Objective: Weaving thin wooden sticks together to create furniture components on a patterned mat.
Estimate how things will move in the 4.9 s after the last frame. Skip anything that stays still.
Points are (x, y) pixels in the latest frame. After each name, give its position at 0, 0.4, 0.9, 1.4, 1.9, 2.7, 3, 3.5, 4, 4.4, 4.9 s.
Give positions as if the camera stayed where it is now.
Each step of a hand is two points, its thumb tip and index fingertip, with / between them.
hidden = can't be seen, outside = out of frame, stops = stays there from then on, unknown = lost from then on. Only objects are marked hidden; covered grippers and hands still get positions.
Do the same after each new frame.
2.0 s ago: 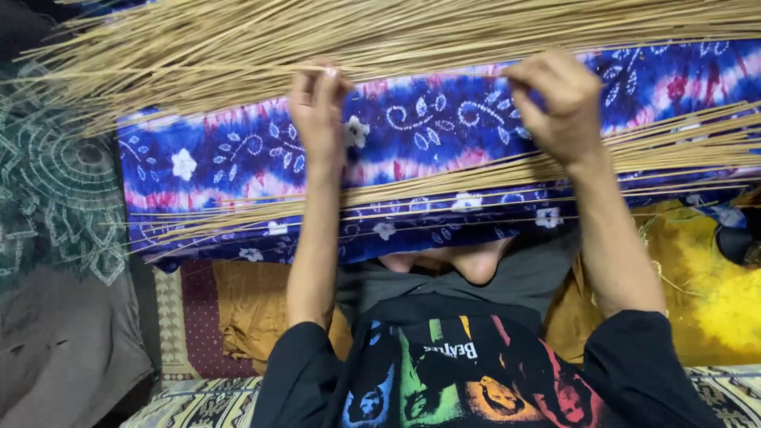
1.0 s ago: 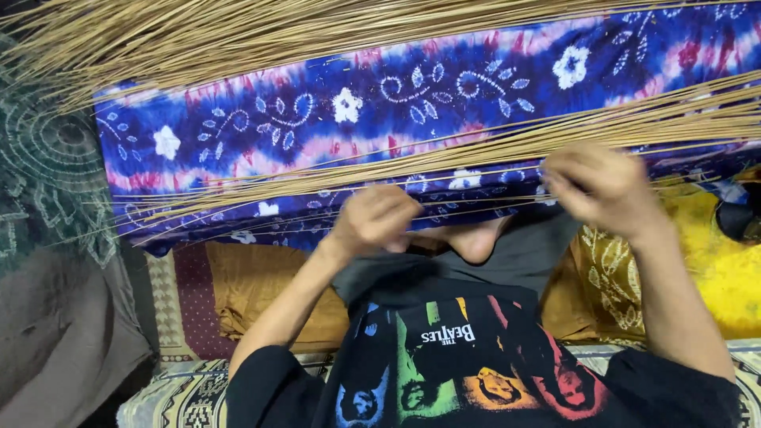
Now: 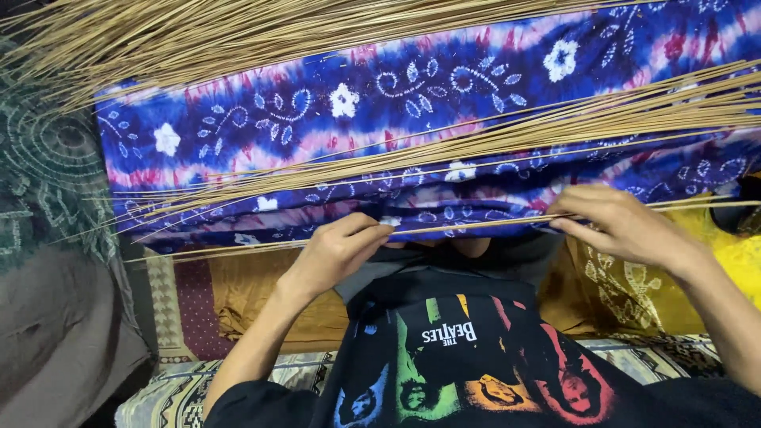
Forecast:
small bundle of thin wooden sticks: (466, 145) (466, 145) (466, 142) (465, 165) (466, 161) (462, 155) (460, 156) (458, 184) (453, 146) (454, 105) (458, 121)
single thin wooden stick: (470, 225) (467, 122) hidden hidden hidden hidden hidden hidden hidden hidden hidden
left hand: (381, 239)/(388, 227) (365, 161)/(370, 149) (380, 171)/(372, 138) (377, 190)/(376, 167) (374, 173)/(373, 158) (395, 234)/(391, 220) (389, 196)/(375, 154) (364, 197)/(365, 187) (350, 167)/(352, 154) (340, 138)/(341, 118) (339, 143)/(331, 122)
right hand: (559, 224)/(553, 220) (592, 119)/(586, 111) (554, 141)/(559, 103) (556, 164)/(557, 124) (548, 164)/(565, 167) (548, 208)/(540, 200) (522, 169)/(524, 120) (553, 162)/(554, 151) (612, 116)/(623, 112) (609, 84)/(619, 53) (599, 50)/(608, 45)

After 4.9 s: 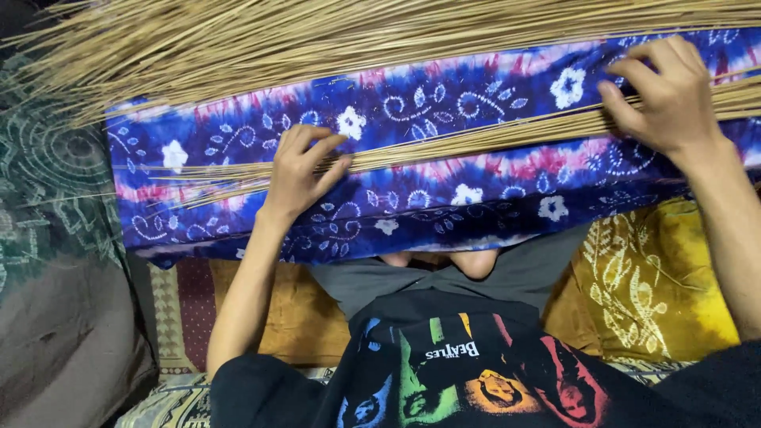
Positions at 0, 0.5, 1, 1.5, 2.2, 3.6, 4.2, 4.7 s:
single thin wooden stick: hidden hidden hidden (314, 70) (238, 108) (239, 113) (241, 100) (221, 105)
left hand: (351, 159)/(343, 139) (427, 66)/(433, 58) (441, 75)/(434, 34) (314, 69)/(330, 66) (439, 61)/(443, 46) (432, 63)/(432, 49) (421, 58)/(421, 47) (427, 63)/(428, 54)
right hand: (605, 77)/(614, 73) (494, 26)/(495, 17) (477, 1)/(476, 1) (547, 37)/(550, 31) (495, 46)/(497, 29) (497, 44)/(486, 37) (522, 40)/(507, 31) (473, 68)/(468, 47)

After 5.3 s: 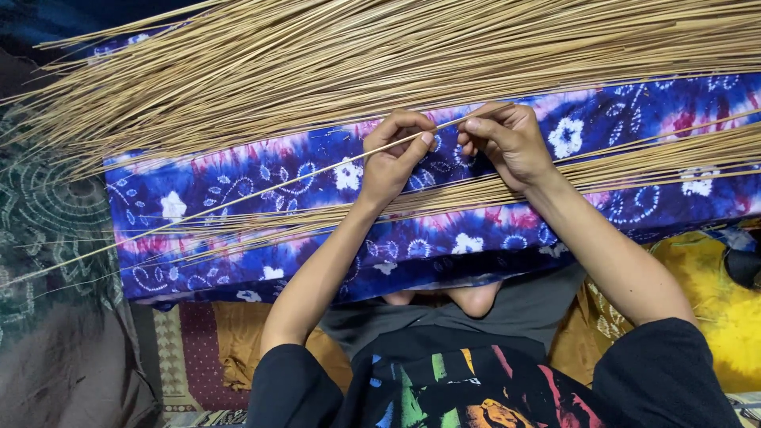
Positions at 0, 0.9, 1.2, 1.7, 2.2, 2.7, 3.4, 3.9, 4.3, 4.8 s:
single thin wooden stick: (232, 202) (235, 193) (260, 161) (295, 160) (334, 141) (346, 132) (373, 128) (387, 124) (405, 121) (430, 121)
left hand: (432, 133)/(431, 123) (430, 131)/(432, 120) (415, 124)/(415, 111) (422, 127)/(424, 116) (421, 126)/(423, 118) (411, 117)/(415, 110) (411, 120)/(414, 112) (406, 118)/(412, 112) (406, 117)/(412, 112) (415, 122)/(421, 115)
right hand: (470, 123)/(465, 123) (467, 122)/(450, 100) (512, 89)/(507, 87) (459, 117)/(458, 110) (446, 124)/(445, 117) (482, 103)/(481, 97) (472, 107)/(467, 101) (475, 104)/(471, 100) (476, 106)/(474, 99) (464, 113)/(462, 107)

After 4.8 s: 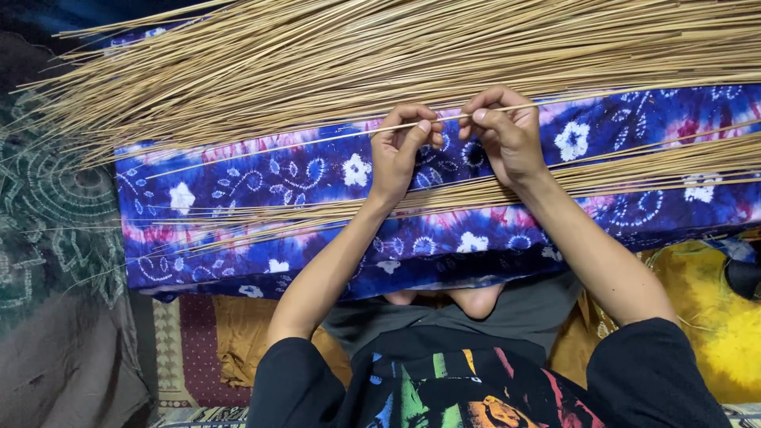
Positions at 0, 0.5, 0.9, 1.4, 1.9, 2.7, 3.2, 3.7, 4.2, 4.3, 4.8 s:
single thin wooden stick: (442, 119) (469, 114) (495, 109) (522, 99) (550, 94) (579, 98) (598, 93) (616, 90) (636, 85) (637, 87) (675, 87)
left hand: (428, 120)/(433, 113) (430, 125)/(432, 116) (431, 128)/(432, 116) (412, 117)/(417, 110) (414, 117)/(416, 108) (434, 123)/(440, 115) (429, 125)/(435, 115) (422, 119)/(427, 113) (416, 117)/(424, 110) (420, 119)/(427, 111) (387, 116)/(417, 111)
right hand: (476, 112)/(474, 106) (474, 116)/(472, 108) (472, 117)/(472, 107) (487, 106)/(485, 99) (491, 104)/(490, 96) (468, 116)/(466, 111) (474, 115)/(473, 108) (479, 110)/(477, 105) (483, 107)/(482, 101) (476, 110)/(476, 104) (474, 113)/(473, 106)

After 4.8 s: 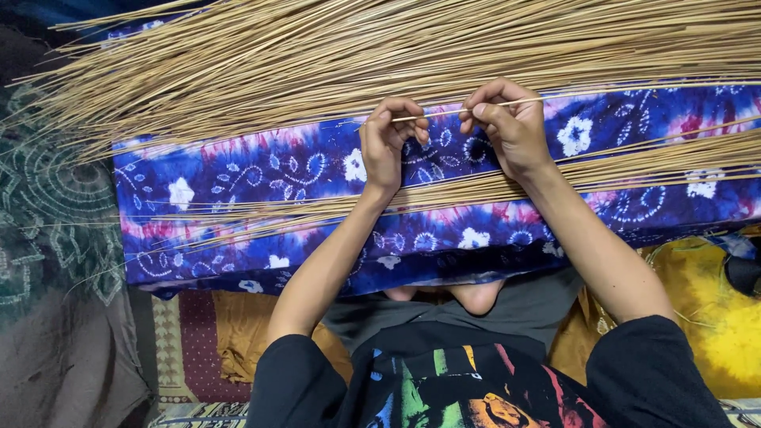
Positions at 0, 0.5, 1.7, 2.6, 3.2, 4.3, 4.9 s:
single thin wooden stick: (678, 84) (666, 90) (582, 96) (523, 105) (508, 97) (458, 119) (441, 122)
left hand: (387, 114)/(417, 108) (393, 98)/(385, 81) (437, 126)/(439, 118) (435, 126)/(438, 116) (391, 114)/(396, 107) (435, 125)/(436, 118) (433, 125)/(434, 119)
right hand: (475, 110)/(474, 103) (491, 101)/(491, 95) (461, 118)/(459, 110) (456, 118)/(456, 110) (491, 102)/(494, 93) (461, 119)/(459, 111) (467, 118)/(464, 110)

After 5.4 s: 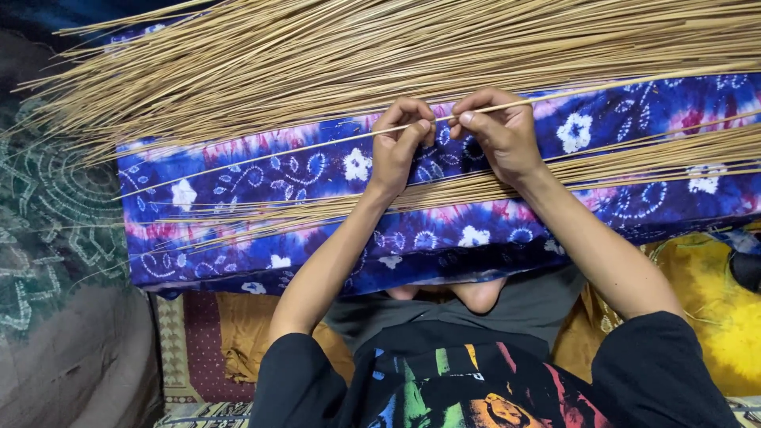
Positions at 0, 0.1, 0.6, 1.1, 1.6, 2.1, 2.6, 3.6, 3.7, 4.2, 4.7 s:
single thin wooden stick: (430, 120) (420, 123) (409, 129) (397, 127) (377, 130) (364, 135) (346, 141) (299, 152) (287, 159) (253, 161) (241, 164)
right hand: (462, 115)/(460, 108) (461, 115)/(457, 106) (456, 118)/(445, 112) (464, 114)/(458, 104) (465, 111)/(462, 103) (463, 115)/(458, 106) (463, 112)/(458, 103) (467, 107)/(465, 98) (464, 110)/(460, 101) (481, 96)/(470, 98) (485, 93)/(472, 96)

